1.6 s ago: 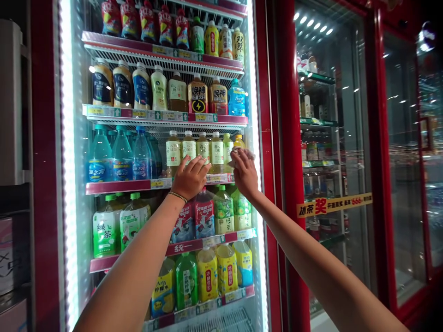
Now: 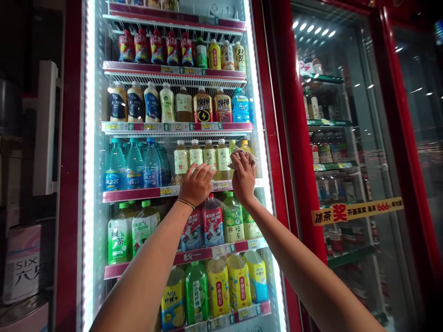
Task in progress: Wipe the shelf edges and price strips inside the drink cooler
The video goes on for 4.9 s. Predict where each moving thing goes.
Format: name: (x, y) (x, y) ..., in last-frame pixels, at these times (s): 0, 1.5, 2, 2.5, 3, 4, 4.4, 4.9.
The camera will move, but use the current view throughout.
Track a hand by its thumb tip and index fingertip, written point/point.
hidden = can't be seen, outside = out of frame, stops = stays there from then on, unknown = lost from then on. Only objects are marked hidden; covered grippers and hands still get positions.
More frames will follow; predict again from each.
small crumpled pale wiping cloth: (244, 158) (227, 165) (225, 167) (226, 167) (233, 164) (227, 164) (233, 163) (221, 162)
left hand: (207, 178)/(216, 170) (192, 183)/(199, 172) (192, 183)/(199, 173) (192, 183)/(199, 173) (192, 183)/(199, 173) (191, 183)/(198, 173) (191, 184)/(199, 174) (184, 180)/(190, 169)
right hand: (237, 170)/(232, 150) (227, 177)/(214, 164) (224, 179)/(212, 167) (223, 179)/(212, 167) (225, 177)/(215, 163) (225, 178)/(213, 164) (227, 177)/(216, 162) (218, 176)/(205, 162)

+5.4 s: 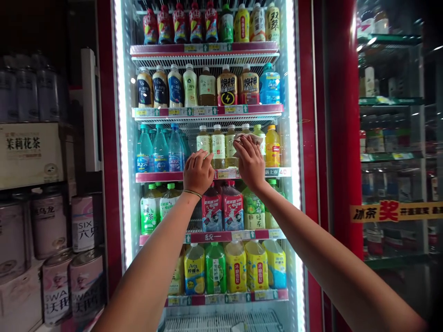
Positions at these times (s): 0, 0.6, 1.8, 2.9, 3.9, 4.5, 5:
small crumpled pale wiping cloth: (248, 141) (247, 143) (238, 146) (239, 146) (243, 143) (241, 145) (232, 148)
left hand: (208, 164)/(214, 155) (208, 165)/(214, 155) (208, 165)/(214, 155) (208, 165)/(214, 155) (207, 165)/(213, 155) (207, 166)/(213, 155) (190, 166)/(194, 152)
right hand: (243, 154)/(233, 137) (240, 157)/(230, 142) (236, 159)/(224, 144) (233, 161)/(221, 147) (237, 159)/(226, 144) (235, 161)/(224, 147) (230, 163)/(217, 150)

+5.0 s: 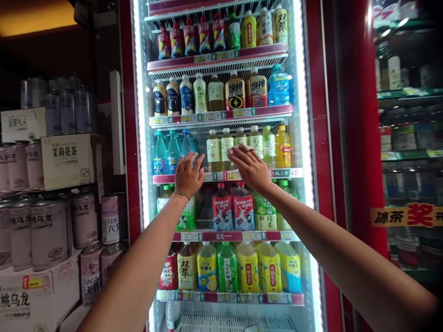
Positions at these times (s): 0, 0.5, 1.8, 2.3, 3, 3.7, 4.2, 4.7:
small crumpled pale wiping cloth: (241, 150) (241, 147) (230, 151) (225, 152) (233, 149) (232, 152) (223, 151) (226, 145)
right hand: (239, 165)/(227, 153) (236, 162)/(227, 148) (228, 165)/(217, 155) (225, 167)/(213, 157) (228, 164)/(217, 153) (228, 165)/(216, 154) (224, 169)/(211, 161) (225, 161)/(214, 148)

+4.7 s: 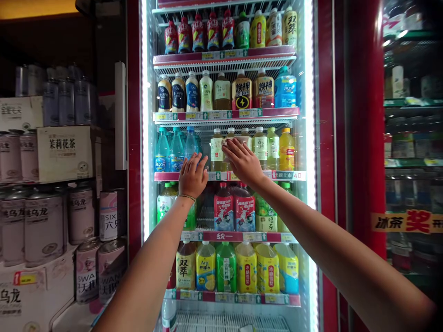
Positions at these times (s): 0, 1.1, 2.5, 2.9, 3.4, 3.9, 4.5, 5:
small crumpled pale wiping cloth: (233, 145) (222, 143) (223, 142) (233, 141) (223, 142) (221, 150) (212, 141) (205, 150)
left hand: (204, 170)/(208, 158) (202, 170)/(206, 159) (202, 170)/(206, 160) (202, 171)/(206, 160) (202, 170)/(204, 160) (198, 168)/(199, 157) (187, 166)/(186, 155) (185, 166)/(186, 156)
right hand: (230, 161)/(220, 147) (221, 158)/(211, 146) (224, 157)/(212, 145) (231, 157)/(219, 144) (223, 157)/(211, 145) (219, 163)/(205, 155) (212, 157)/(200, 145) (207, 162)/(194, 154)

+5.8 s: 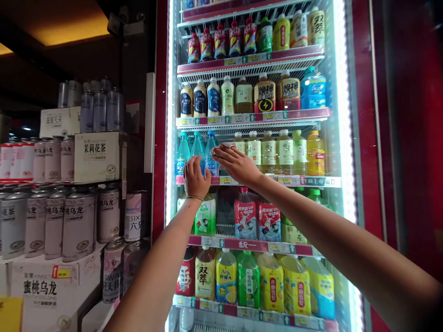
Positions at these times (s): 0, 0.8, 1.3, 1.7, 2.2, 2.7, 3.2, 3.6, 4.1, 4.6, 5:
small crumpled pale wiping cloth: (222, 150) (221, 149) (229, 153) (228, 156) (220, 146) (211, 143) (218, 145) (217, 146) (211, 156) (198, 142) (201, 138)
left hand: (205, 168)/(202, 157) (200, 158)/(201, 151) (228, 160)/(229, 150) (226, 153)/(228, 148) (218, 150)/(222, 150) (209, 150)/(213, 144) (215, 149)/(216, 147) (217, 148)/(214, 144) (209, 159)/(210, 155) (201, 146)/(202, 145) (201, 142)/(201, 140)
right hand: (222, 164)/(209, 155) (220, 160)/(215, 158) (259, 161)/(256, 142) (259, 163)/(257, 144) (260, 163)/(258, 143) (259, 163)/(258, 144) (260, 163)/(257, 145) (260, 163)/(257, 145) (231, 152)/(227, 133) (226, 158)/(225, 136) (227, 157)/(225, 137)

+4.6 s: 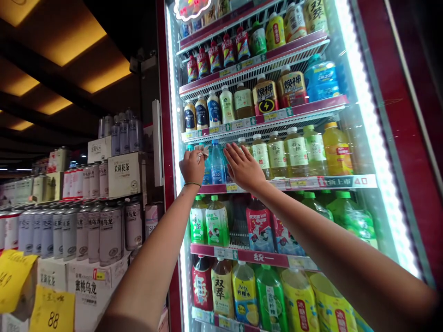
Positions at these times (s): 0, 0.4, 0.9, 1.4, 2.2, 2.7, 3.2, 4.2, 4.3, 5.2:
small crumpled pale wiping cloth: (200, 153) (202, 149) (213, 160) (199, 151) (212, 155) (210, 152) (210, 160) (199, 157) (197, 155) (194, 150)
left hand: (203, 157)/(204, 155) (202, 153)/(203, 151) (213, 160)/(212, 157) (201, 157)/(202, 155) (210, 159)/(210, 157) (212, 155)/(212, 154) (208, 161)/(209, 159) (200, 161)/(201, 159) (198, 160)/(199, 159) (196, 156)/(200, 154)

